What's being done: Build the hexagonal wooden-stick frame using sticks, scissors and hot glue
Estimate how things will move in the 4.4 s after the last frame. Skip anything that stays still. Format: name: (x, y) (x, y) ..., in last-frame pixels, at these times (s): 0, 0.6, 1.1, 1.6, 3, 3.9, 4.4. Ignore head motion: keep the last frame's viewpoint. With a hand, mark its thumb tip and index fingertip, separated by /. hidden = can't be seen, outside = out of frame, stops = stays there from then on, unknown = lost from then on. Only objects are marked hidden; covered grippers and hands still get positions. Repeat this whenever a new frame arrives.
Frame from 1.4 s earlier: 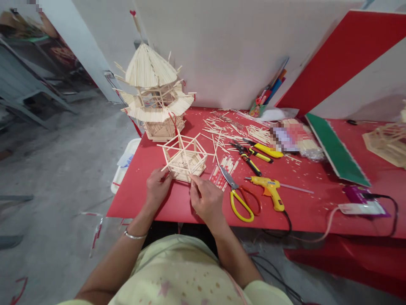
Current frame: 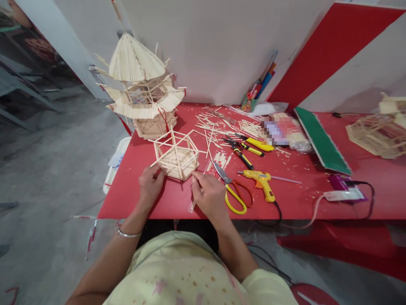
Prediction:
yellow hot glue gun: (261, 180) (261, 180) (261, 180) (261, 180) (262, 182) (261, 181) (275, 179)
scissors with yellow and red handles: (229, 183) (229, 183) (229, 183) (226, 185) (220, 178) stops
left hand: (165, 170)/(166, 170) (165, 170)/(166, 169) (164, 177)/(162, 181) (213, 197)/(214, 181) (196, 201)/(202, 197) (196, 200)/(202, 195) (189, 194)/(194, 190)
right hand: (196, 180)/(191, 172) (212, 154)/(214, 156) (233, 195)/(235, 186) (231, 198)/(236, 185) (271, 198)/(270, 194) (269, 195)/(273, 186) (285, 191)/(289, 184)

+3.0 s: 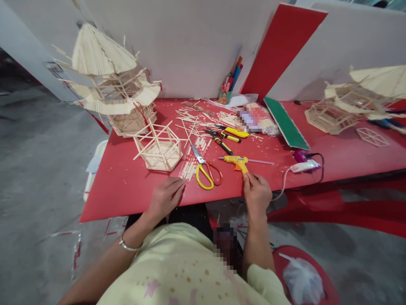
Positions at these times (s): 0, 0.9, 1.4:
yellow hot glue gun: (240, 164) (239, 163) (251, 160)
left hand: (181, 188)/(187, 183) (181, 186)/(186, 181) (174, 182)/(179, 178)
right hand: (247, 176)/(247, 173) (245, 173)/(249, 166) (259, 169)/(262, 163)

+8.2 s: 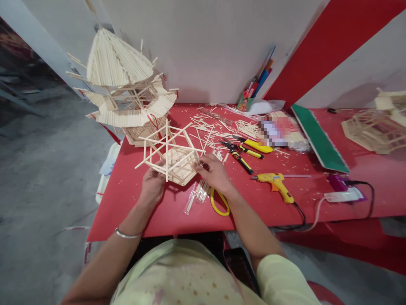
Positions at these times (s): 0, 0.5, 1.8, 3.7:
hexagonal wooden-stick frame: (174, 158) (169, 160) (168, 167) (166, 166)
yellow hot glue gun: (276, 182) (276, 182) (218, 167) hidden
right hand: (194, 165)/(195, 166) (194, 174)/(194, 157) (221, 182)/(222, 171) unknown

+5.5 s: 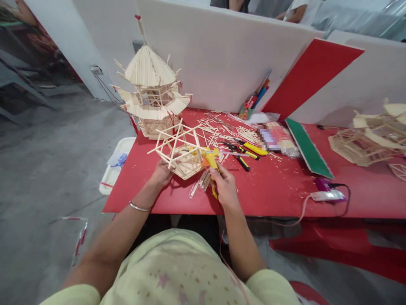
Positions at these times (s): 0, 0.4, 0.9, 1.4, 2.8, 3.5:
hexagonal wooden-stick frame: (181, 152) (183, 150) (178, 147) (175, 144) (180, 148) (183, 146)
yellow hot glue gun: hidden (209, 158) (223, 152) (201, 159) (216, 157) (222, 163)

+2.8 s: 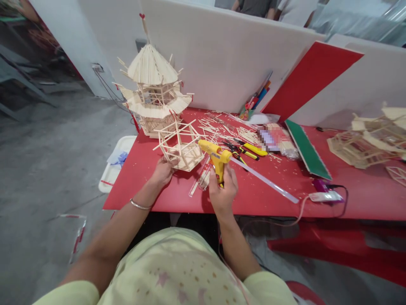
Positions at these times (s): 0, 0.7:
right hand: (213, 172)/(221, 161) (217, 178)/(227, 168)

